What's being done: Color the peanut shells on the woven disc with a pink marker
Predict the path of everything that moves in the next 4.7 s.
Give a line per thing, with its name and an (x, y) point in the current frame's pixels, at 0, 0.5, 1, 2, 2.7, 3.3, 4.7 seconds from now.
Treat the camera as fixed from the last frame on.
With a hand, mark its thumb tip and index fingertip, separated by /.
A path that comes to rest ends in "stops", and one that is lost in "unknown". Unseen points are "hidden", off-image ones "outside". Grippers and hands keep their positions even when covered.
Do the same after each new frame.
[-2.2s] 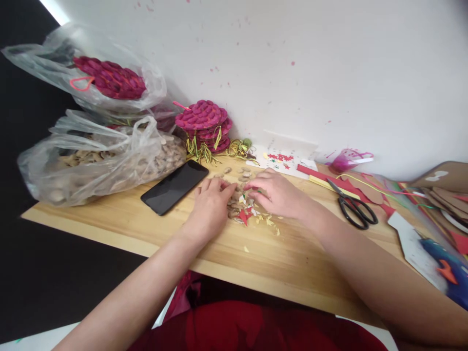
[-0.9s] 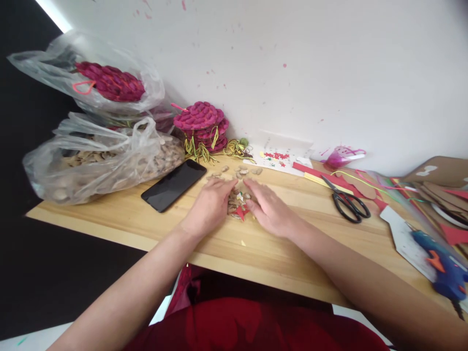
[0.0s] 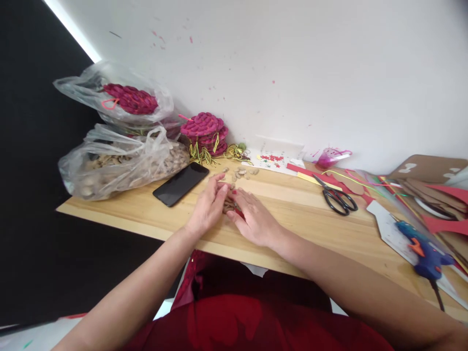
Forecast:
pile of peanut shell and paper scraps: (230, 204) (231, 212) (221, 217) (230, 220) (223, 253) hidden (215, 271)
left hand: (226, 184)/(225, 176) (216, 249)/(223, 265) (222, 247)/(235, 251) (224, 249)/(237, 250) (224, 243)/(240, 243) (225, 252)/(234, 241) (218, 257)/(225, 252)
right hand: (227, 212)/(226, 194) (237, 184)/(229, 188) (212, 188)/(207, 196) (213, 218)/(215, 220) (192, 237)/(206, 256) (185, 273)/(200, 293) (194, 308)/(192, 268)

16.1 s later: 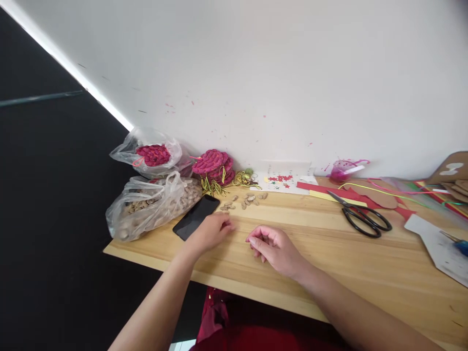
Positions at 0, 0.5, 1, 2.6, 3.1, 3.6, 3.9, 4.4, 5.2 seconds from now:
pink woven yarn disc: (211, 161) (211, 162) hidden (298, 231) (291, 227) stops
left hand: (233, 227)/(230, 233) (197, 171)/(187, 165) unknown

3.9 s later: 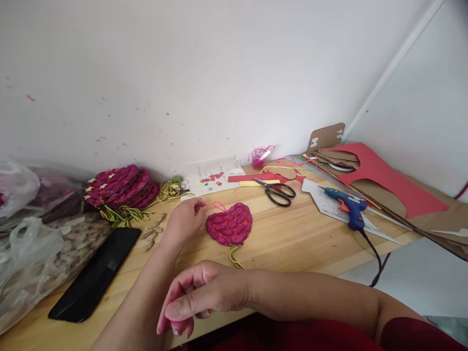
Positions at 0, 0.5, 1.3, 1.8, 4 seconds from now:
pink woven yarn disc: (230, 224) (230, 224) (229, 224) (228, 213) hidden
left hand: (203, 207)/(204, 210) (206, 208)/(205, 214) (213, 208)/(205, 220) (218, 211)/(216, 195) (220, 205)/(215, 196)
right hand: (157, 325)/(162, 330) (163, 305)/(165, 313) (238, 245)/(236, 202) (236, 236)/(240, 195) (355, 170)/(356, 177)

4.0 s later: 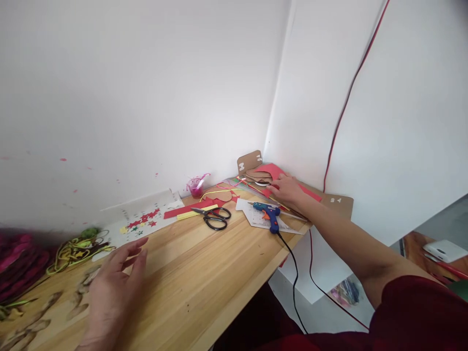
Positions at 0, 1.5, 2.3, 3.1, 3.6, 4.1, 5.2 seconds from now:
cardboard cutout with red heart outline: hidden hidden (268, 154) (157, 255) (159, 255) (152, 255) (140, 250)
left hand: (148, 249)/(144, 240) (138, 254)/(138, 249) (138, 249)/(137, 245) (155, 257)/(155, 244) (158, 257)/(156, 245) (152, 254)/(150, 242) (140, 250)/(136, 243)
right hand: (268, 184)/(271, 189) (262, 180)/(260, 176) (278, 148)/(277, 149) (221, 200)/(213, 191) (270, 179)/(265, 177) (272, 169)/(267, 170) (340, 223)/(330, 211)

